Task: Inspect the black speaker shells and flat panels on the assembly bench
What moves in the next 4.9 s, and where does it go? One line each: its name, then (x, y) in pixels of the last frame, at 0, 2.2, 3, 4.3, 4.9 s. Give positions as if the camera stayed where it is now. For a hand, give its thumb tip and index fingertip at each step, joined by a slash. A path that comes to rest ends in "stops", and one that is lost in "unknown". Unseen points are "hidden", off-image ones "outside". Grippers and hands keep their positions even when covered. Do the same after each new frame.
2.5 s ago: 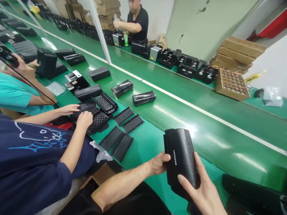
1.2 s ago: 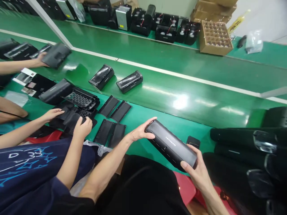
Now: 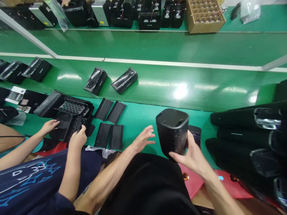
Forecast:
black speaker shell: (173, 133) (160, 144) (187, 81) stops
flat black panel: (116, 112) (116, 112) (118, 114) (161, 141) (161, 144)
left hand: (154, 135)/(157, 128) (148, 132)/(147, 131) (117, 107)/(116, 105) (146, 129)/(145, 133) (146, 138)/(146, 137)

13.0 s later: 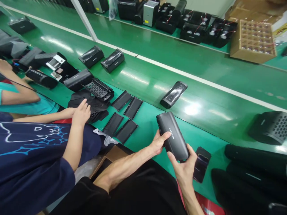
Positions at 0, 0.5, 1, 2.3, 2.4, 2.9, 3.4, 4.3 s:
black speaker shell: (173, 136) (179, 162) (176, 165) (180, 163) (181, 163) (187, 165) (192, 166) (173, 160)
left hand: (167, 130)/(167, 127) (162, 145)/(164, 133) (167, 140)/(163, 139) (162, 153)/(159, 145) (164, 156)/(161, 144) (163, 166)/(160, 148) (163, 168)/(160, 147) (158, 147)/(155, 144)
right hand: (171, 153)/(189, 145) (190, 178)/(189, 165) (184, 171)/(179, 162) (187, 173)/(185, 164) (188, 172)/(185, 163) (188, 179)/(191, 166) (187, 190)/(193, 169) (181, 160)/(178, 159)

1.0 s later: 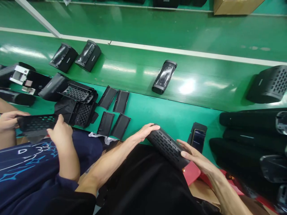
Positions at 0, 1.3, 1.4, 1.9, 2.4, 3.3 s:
black speaker shell: (168, 148) (169, 146) (171, 146) (174, 148) (177, 148) (165, 144)
left hand: (160, 125)/(157, 125) (156, 140)/(153, 133) (158, 142)/(155, 131) (157, 152)/(154, 135) (157, 154)/(154, 134) (153, 135)/(150, 132)
right hand: (180, 150)/(175, 143) (183, 151)/(182, 143) (183, 150)/(182, 142) (184, 156)/(187, 143) (183, 166)/(188, 145) (177, 141)/(175, 139)

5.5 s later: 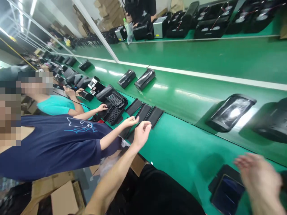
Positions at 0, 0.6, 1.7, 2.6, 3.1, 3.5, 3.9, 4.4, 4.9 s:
flat black panel: (154, 116) (156, 118) (190, 165) (190, 162) (190, 164) (188, 163) (189, 161) (188, 159) (187, 158)
left hand: (152, 124)/(153, 123) (159, 107)/(160, 108) (174, 149)/(170, 151) (174, 150)/(170, 150) (174, 151)/(167, 150) (170, 149)/(168, 147) (171, 155)/(171, 149) (167, 152)/(174, 148) (170, 151)/(173, 147)

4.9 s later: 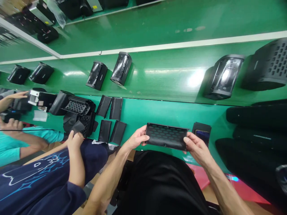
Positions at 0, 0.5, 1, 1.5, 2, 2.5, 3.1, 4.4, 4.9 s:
black speaker shell: (224, 77) (224, 77) (224, 77) (224, 77) (224, 77) (224, 77) (224, 77) (184, 116) (183, 141)
flat black panel: (166, 136) (166, 136) (166, 130) (164, 127) (165, 131) (165, 131) (165, 131) (142, 133) (140, 145)
left hand: (150, 138)/(153, 132) (150, 138)/(152, 132) (147, 131)/(153, 128) (163, 139)/(167, 127) (164, 143)/(168, 130) (163, 142)/(167, 132) (164, 143)/(168, 130) (128, 140)/(145, 127) (120, 145)/(147, 130)
right hand: (183, 137)/(182, 139) (182, 137)/(181, 137) (182, 134)/(180, 134) (180, 130)/(179, 133) (175, 127)/(177, 123) (175, 128)/(175, 125) (175, 124)/(175, 125) (194, 113)/(196, 101) unknown

